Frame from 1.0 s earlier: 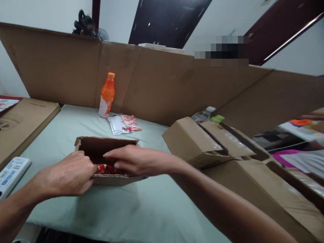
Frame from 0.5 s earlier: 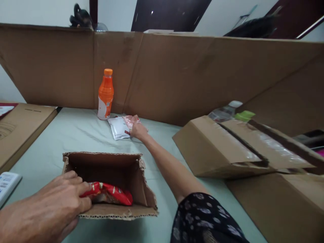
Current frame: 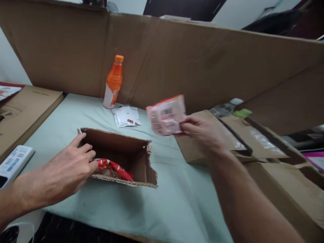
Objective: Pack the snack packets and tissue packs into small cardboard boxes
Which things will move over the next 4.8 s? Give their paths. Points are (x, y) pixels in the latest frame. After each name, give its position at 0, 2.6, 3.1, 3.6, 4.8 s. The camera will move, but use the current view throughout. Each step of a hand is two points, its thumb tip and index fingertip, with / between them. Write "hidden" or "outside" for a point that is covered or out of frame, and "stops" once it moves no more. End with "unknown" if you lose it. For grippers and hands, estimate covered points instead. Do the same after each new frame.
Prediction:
small cardboard box: (119, 159) hidden (118, 157) (115, 158) (106, 159)
silver-white snack packet: (126, 117) (111, 144) (111, 150) (112, 157) hidden
right hand: (173, 122)/(175, 125) (132, 149)/(128, 158) (105, 158)/(105, 159) (156, 141)/(146, 140) (126, 189)/(123, 154)

